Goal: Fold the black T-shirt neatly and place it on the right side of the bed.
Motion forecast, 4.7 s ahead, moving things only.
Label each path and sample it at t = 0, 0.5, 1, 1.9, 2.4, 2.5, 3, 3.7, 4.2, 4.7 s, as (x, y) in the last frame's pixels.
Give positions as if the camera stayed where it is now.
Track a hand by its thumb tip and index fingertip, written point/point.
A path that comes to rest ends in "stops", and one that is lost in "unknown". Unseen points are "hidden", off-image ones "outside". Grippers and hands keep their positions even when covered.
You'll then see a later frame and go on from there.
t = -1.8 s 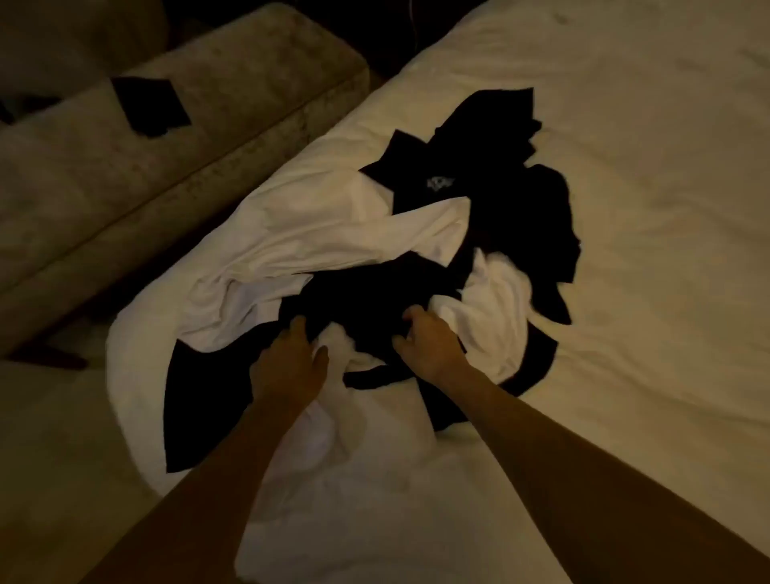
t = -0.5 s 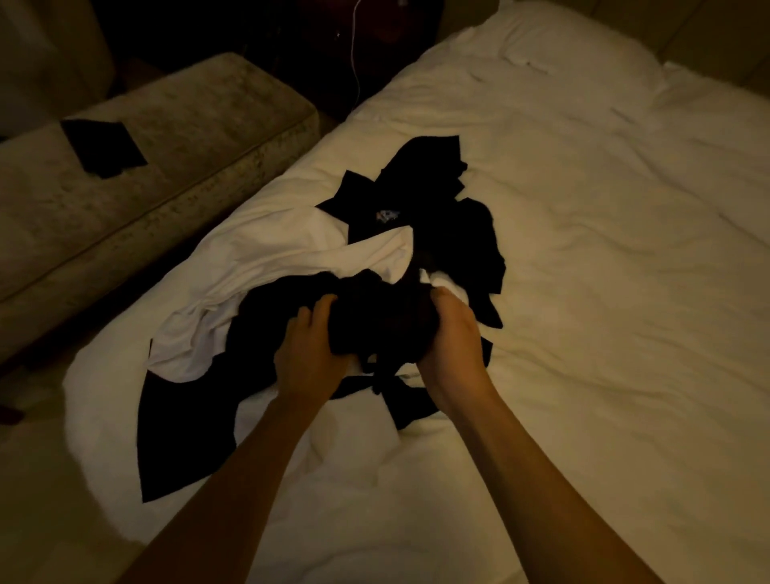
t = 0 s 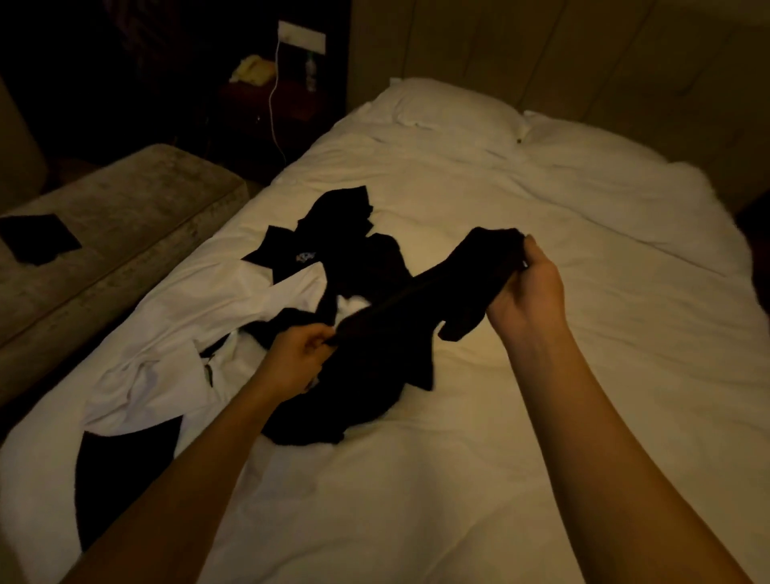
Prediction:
black T-shirt with green lettering: (385, 337) (506, 378) (535, 382) (582, 367) (616, 386) (602, 389) (625, 343) (541, 370) (519, 388) (556, 409)
left hand: (330, 346)/(341, 339) (564, 270)/(560, 293) (505, 349)/(489, 343) (525, 262)/(521, 272) (738, 143)/(746, 177) outside/(763, 212) (505, 389)/(470, 329) (652, 282)/(656, 282) (509, 329)/(450, 316) (555, 314)/(566, 331)
right hand: (512, 238)/(495, 234) (539, 343)/(560, 279) (656, 303)/(653, 323) (768, 237)/(742, 242) (654, 255)/(633, 232) (613, 252)/(606, 239) (743, 215)/(690, 221) (592, 338)/(635, 269) (596, 293)/(558, 294) (597, 392)/(580, 393)

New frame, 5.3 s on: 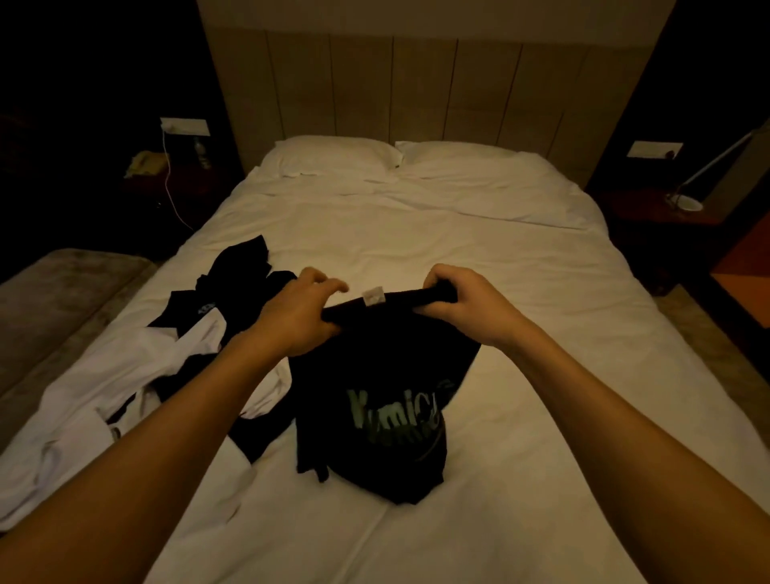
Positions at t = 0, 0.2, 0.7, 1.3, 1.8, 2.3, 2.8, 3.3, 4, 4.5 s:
black T-shirt with green lettering: (379, 391) (391, 393) (352, 439) outside (393, 538) (413, 429) (405, 423) (402, 434) (394, 432) (400, 444)
left hand: (341, 323)/(350, 293) (289, 336)/(308, 330) (228, 276)/(247, 290) (294, 477)/(307, 453) (344, 407)/(337, 422) (374, 345)/(368, 353) (368, 347)/(358, 358) (323, 388)/(312, 392) (301, 337)/(292, 341) (271, 346)/(264, 349)
right hand: (417, 305)/(429, 301) (453, 306)/(473, 297) (564, 274)/(603, 304) (545, 469)/(570, 453) (473, 451)/(500, 458) (460, 349)/(480, 364) (442, 351)/(464, 352) (278, 447)/(307, 419) (274, 370)/(279, 377) (256, 385)/(264, 384)

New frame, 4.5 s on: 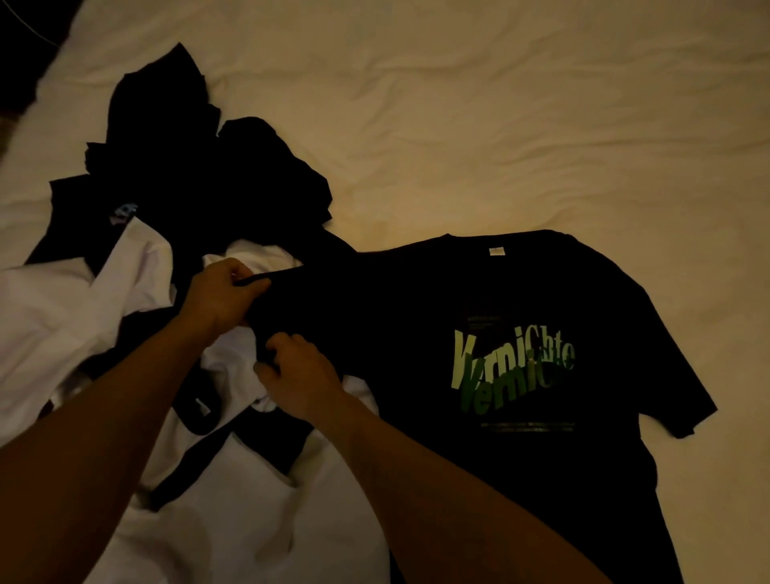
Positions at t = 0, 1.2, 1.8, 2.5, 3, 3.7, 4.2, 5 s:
black T-shirt with green lettering: (505, 403) (518, 406) (530, 406) (551, 403) (563, 406) (544, 465) (534, 483) (555, 530)
left hand: (266, 281)/(255, 289) (651, 360)/(619, 351) (665, 344)/(633, 363) (684, 360)/(696, 384) (725, 370)/(733, 388) (674, 464)/(678, 469) outside outside
right hand: (261, 360)/(274, 349) (671, 384)/(668, 373) (673, 357)/(653, 358) (729, 305)/(734, 310) (769, 316)/(761, 327) (673, 455)/(686, 451) outside outside

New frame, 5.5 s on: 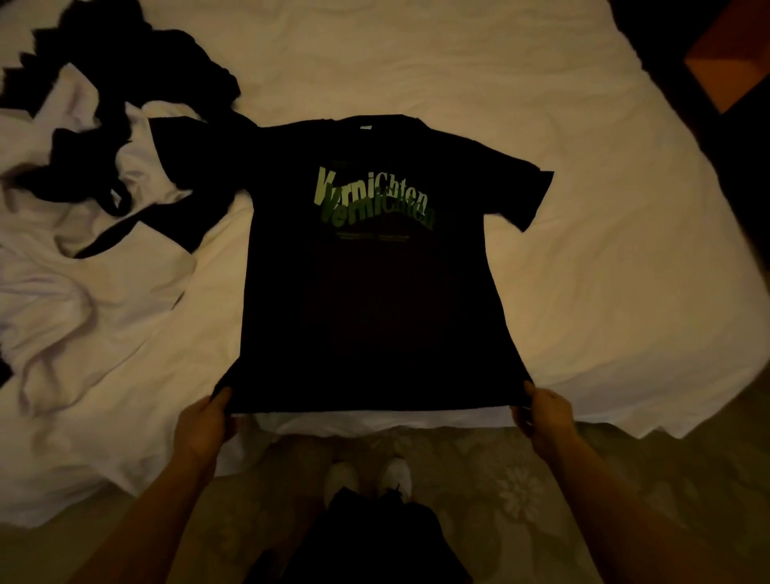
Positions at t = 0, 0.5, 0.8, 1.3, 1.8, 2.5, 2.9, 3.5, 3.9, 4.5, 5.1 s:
black T-shirt with green lettering: (373, 267) (372, 274) (370, 277) (372, 275) (370, 269) (373, 264) (365, 229) (350, 213) (360, 206) (390, 242) (383, 243)
left hand: (226, 387)/(235, 391) (226, 412)/(234, 407) (215, 395)/(217, 394) (219, 401)/(232, 382) (245, 368)/(257, 364) (230, 202)/(235, 217) (191, 132)/(181, 156) (172, 118)/(179, 119) (206, 85)/(215, 79) (315, 140)/(310, 137) (284, 132)/(286, 144)
right hand: (525, 387)/(517, 392) (525, 404)/(516, 403) (534, 375)/(529, 373) (545, 387)/(536, 383) (498, 360)/(487, 359) (373, 230)/(366, 227) (249, 194)/(253, 190) (188, 164)/(183, 167) (230, 152)/(212, 153) (335, 186)/(321, 200) (333, 216)/(327, 221)

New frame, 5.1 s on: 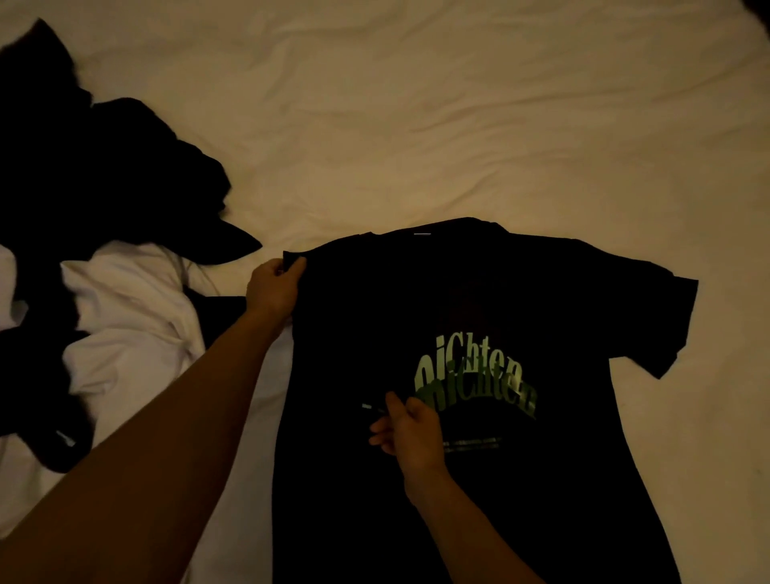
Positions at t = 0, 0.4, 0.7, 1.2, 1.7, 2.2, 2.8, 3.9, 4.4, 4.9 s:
black T-shirt with green lettering: (457, 409) (458, 405) (456, 407) (509, 394) (543, 407) (538, 404) (476, 403) (446, 365) (438, 349) (444, 370)
left hand: (302, 256)/(305, 269) (301, 257)/(282, 256) (368, 267)/(333, 240) (630, 286)/(624, 252) (690, 277)/(693, 270) (666, 244)/(666, 245) (488, 273)/(498, 277) (388, 237)/(370, 250) (370, 168)/(348, 168) (420, 316)/(389, 275)
right hand: (390, 398)/(383, 413) (412, 379)/(409, 401) (593, 325)/(591, 342) (656, 340)/(654, 360) (683, 357)/(693, 353) (703, 342)/(701, 348) (528, 386)/(529, 357) (460, 253)/(464, 253) (458, 189)/(468, 180) (487, 328)/(501, 315)

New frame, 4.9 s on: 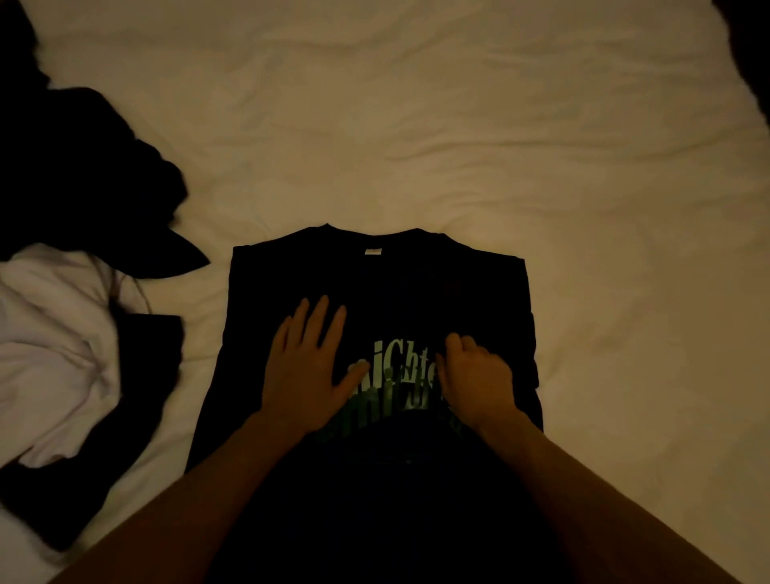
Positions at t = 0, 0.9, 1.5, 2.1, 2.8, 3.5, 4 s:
black T-shirt with green lettering: (379, 421) (374, 402) (376, 382) (376, 392) (379, 477) (378, 462) (378, 475)
left hand: (362, 361)/(338, 310) (302, 258)/(289, 215) (310, 202)/(307, 190) (294, 225)/(307, 214) (254, 391)/(270, 366) (222, 294)/(227, 287) (233, 311)/(214, 322)
right hand: (436, 377)/(452, 365) (442, 289)/(467, 242) (466, 233)/(480, 216) (486, 244)/(508, 243) (522, 405)/(502, 373) (533, 301)/(527, 313) (513, 321)/(534, 335)

